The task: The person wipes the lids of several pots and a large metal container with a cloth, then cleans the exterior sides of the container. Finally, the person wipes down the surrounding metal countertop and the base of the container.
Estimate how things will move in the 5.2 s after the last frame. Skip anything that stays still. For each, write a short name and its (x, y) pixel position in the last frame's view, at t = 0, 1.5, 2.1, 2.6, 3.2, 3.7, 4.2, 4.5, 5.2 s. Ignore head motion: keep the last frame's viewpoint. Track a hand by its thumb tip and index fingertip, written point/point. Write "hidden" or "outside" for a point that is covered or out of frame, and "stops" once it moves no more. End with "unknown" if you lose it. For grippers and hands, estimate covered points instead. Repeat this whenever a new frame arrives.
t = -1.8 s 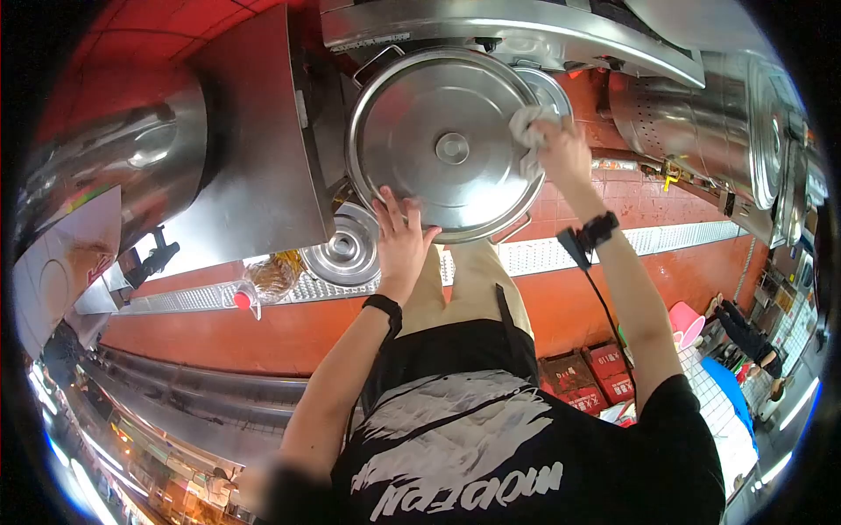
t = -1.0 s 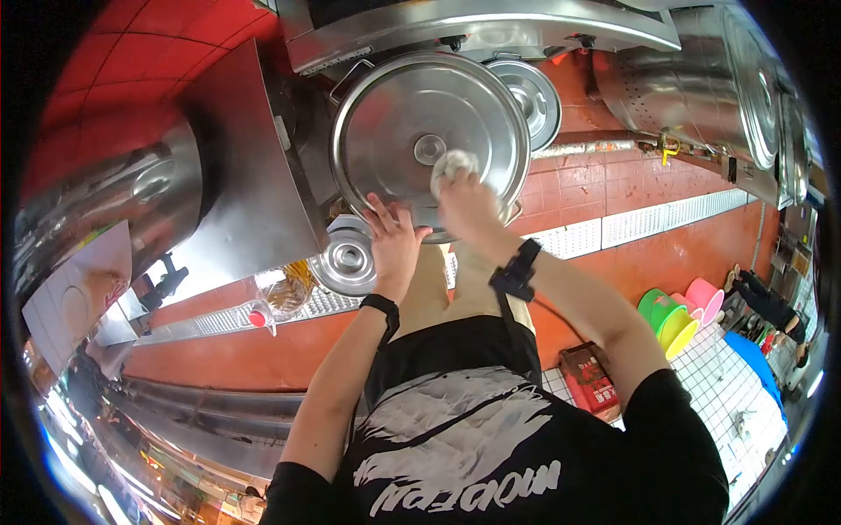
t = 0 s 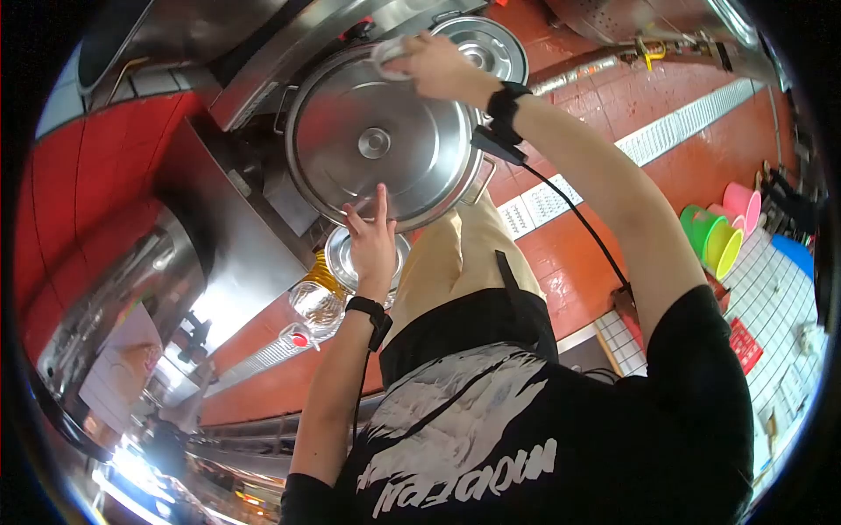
white cleaning cloth: (392, 58) (510, 231) (493, 119) (501, 98) (510, 138) (499, 165) (496, 155) (534, 107) (491, 155)
left hand: (392, 220)/(381, 185) (410, 224)/(388, 180) (406, 222)/(388, 176) (404, 221)/(384, 172) (407, 219)/(388, 169) (406, 220)/(384, 169) (410, 218)/(388, 166) (417, 213)/(394, 162) (417, 215)/(393, 164)
right hand: (424, 74)/(393, 61) (510, 235)/(515, 207) (490, 127)/(487, 104) (501, 93)/(482, 69) (516, 149)/(496, 124) (500, 174)/(495, 160) (502, 144)/(498, 141) (539, 113)/(529, 99) (498, 164)/(490, 152)

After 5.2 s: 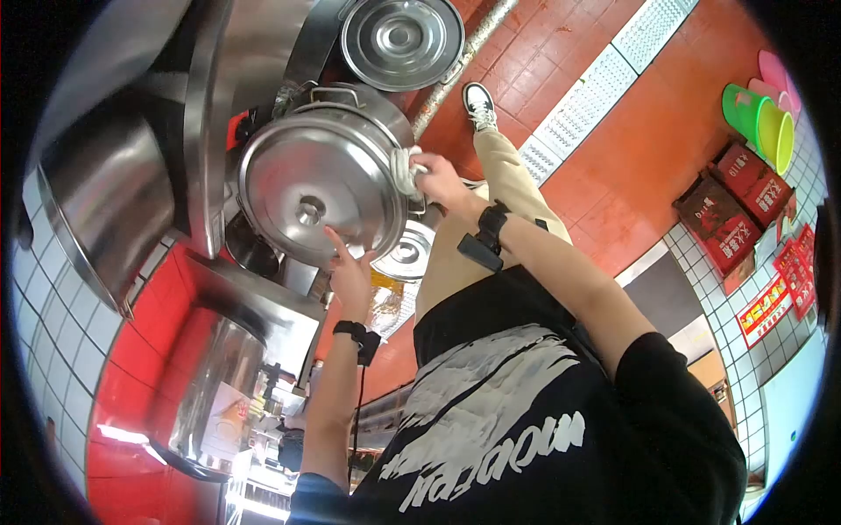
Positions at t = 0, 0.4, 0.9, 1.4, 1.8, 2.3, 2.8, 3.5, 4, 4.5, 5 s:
white cleaning cloth: (407, 172) (423, 199) (434, 183) (399, 239) (395, 251) (373, 167) (365, 221) (285, 157) (340, 203) (377, 152) (241, 348)
left hand: (372, 253)/(325, 230) (370, 255)/(321, 232) (373, 253)/(322, 232) (372, 245)/(321, 227) (373, 251)/(322, 231) (369, 250)/(317, 232) (355, 252)/(318, 232) (365, 251)/(316, 230) (360, 256)/(315, 232) (339, 251)/(320, 232) (271, 369)/(259, 365)
right hand: (419, 177)/(406, 168) (435, 211)/(426, 204) (445, 190)/(435, 181) (396, 253)/(395, 226) (396, 247)/(389, 236) (395, 184)/(375, 163) (391, 240)/(363, 230) (309, 151)/(276, 147) (362, 206)/(333, 195) (371, 161)/(367, 125) (257, 346)/(232, 344)

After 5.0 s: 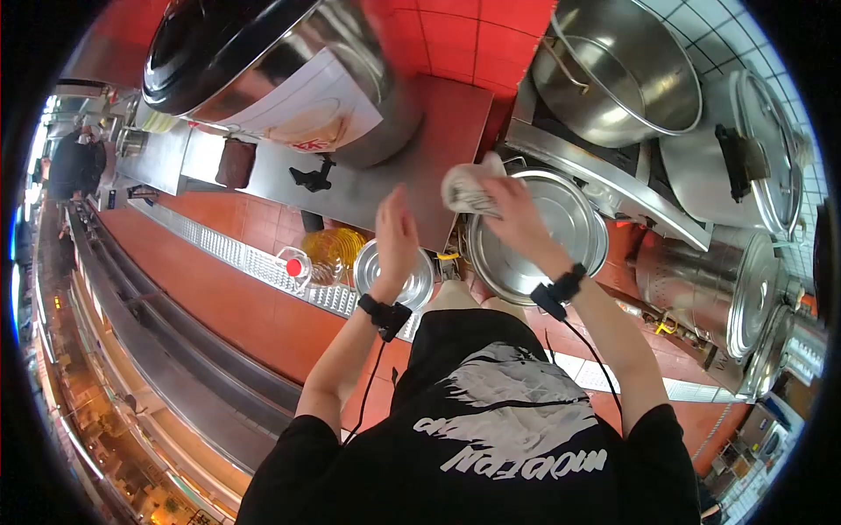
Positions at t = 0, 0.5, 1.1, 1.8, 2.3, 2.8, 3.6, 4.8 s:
white cleaning cloth: (469, 188) (423, 174) (473, 91) (343, 195) (438, 166) (444, 228) (349, 205) (404, 224)
left hand: (411, 213)/(409, 193) (426, 208)/(421, 176) (486, 97)/(466, 80) (343, 209)/(322, 193) (439, 182)/(440, 151) (432, 249)/(452, 234) (348, 220)/(352, 185) (394, 235)/(411, 220)
right hand: (486, 217)/(484, 182) (449, 215)/(437, 189) (563, 290)/(564, 282) (427, 253)/(413, 235) (474, 255)/(469, 236) (506, 315)/(509, 302) (455, 434)/(456, 429) (386, 270)/(398, 252)

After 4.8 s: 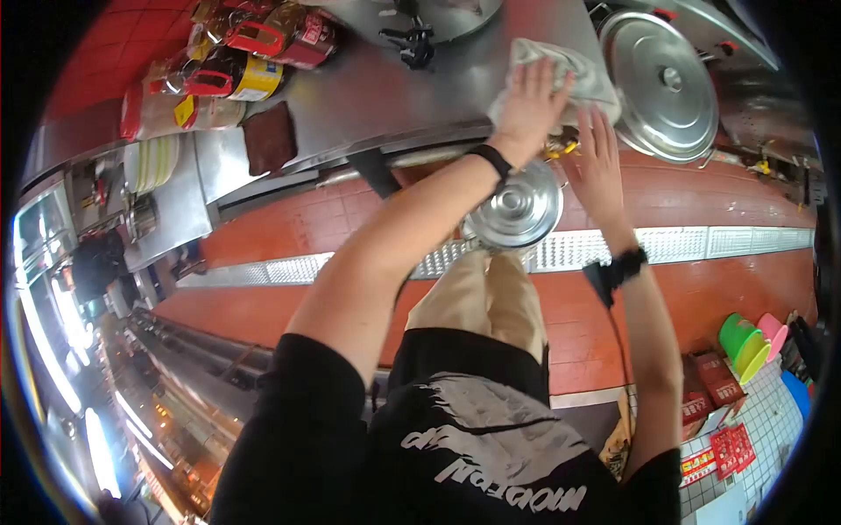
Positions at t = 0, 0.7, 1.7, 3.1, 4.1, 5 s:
white cleaning cloth: (559, 81) (486, 87) (360, 109) (322, 193) (240, 238) (203, 140)
left hand: (547, 105)/(569, 70) (488, 120)/(501, 72) (373, 134)/(370, 105) (323, 219)/(329, 203) (224, 240)/(225, 229) (200, 162)/(197, 143)
right hand: (565, 150)/(582, 111) (539, 134)/(527, 95) (382, 153)/(364, 107) (333, 221)/(331, 204) (263, 236)/(246, 217) (211, 155)/(204, 134)

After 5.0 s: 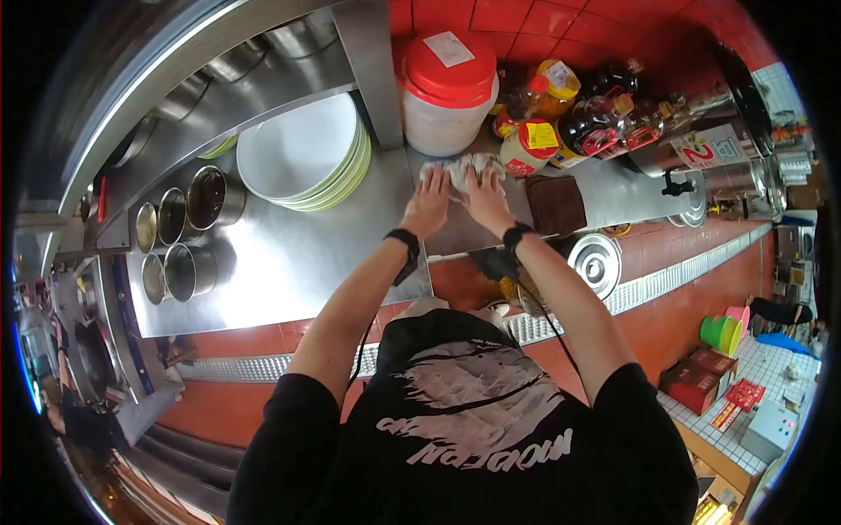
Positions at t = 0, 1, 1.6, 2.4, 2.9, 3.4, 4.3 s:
white cleaning cloth: (463, 172) (481, 231) (583, 255) (488, 260) (484, 259) (603, 234) (603, 194)
left hand: (443, 198)/(444, 172) (465, 268)/(463, 259) (570, 275)/(567, 267) (488, 226)/(503, 208) (489, 230)/(504, 205) (483, 237)/(507, 203) (487, 244)/(509, 204)
right hand: (463, 195)/(469, 167) (479, 254)/(469, 241) (585, 250)/(590, 246) (479, 272)/(481, 254) (488, 256)/(478, 250) (611, 231)/(605, 226) (600, 220)/(592, 197)

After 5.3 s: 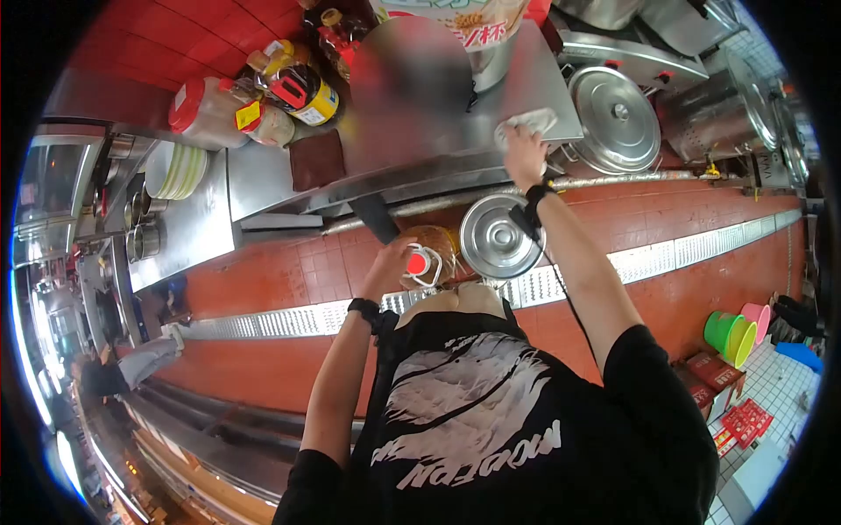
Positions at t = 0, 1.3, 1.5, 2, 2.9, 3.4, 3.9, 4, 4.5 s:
white cleaning cloth: (526, 127) (538, 113) (537, 114) (554, 121) (571, 26) outside (534, 17) (499, 45) (555, 48)
steel drink dispenser with black lid and poster: (447, 33) outside outside (460, 1) outside stops
left hand: (412, 248)/(414, 238) (478, 90)/(462, 89) (499, 92)/(483, 93) (513, 123)/(492, 115) outside outside outside stops
right hand: (514, 147)/(506, 130) (545, 140)/(528, 120) (546, 141)/(527, 122) (562, 149)/(548, 122) (550, 74)/(564, 15) outside (528, 54)/(533, 7) (511, 79)/(496, 41) (536, 80)/(569, 40)

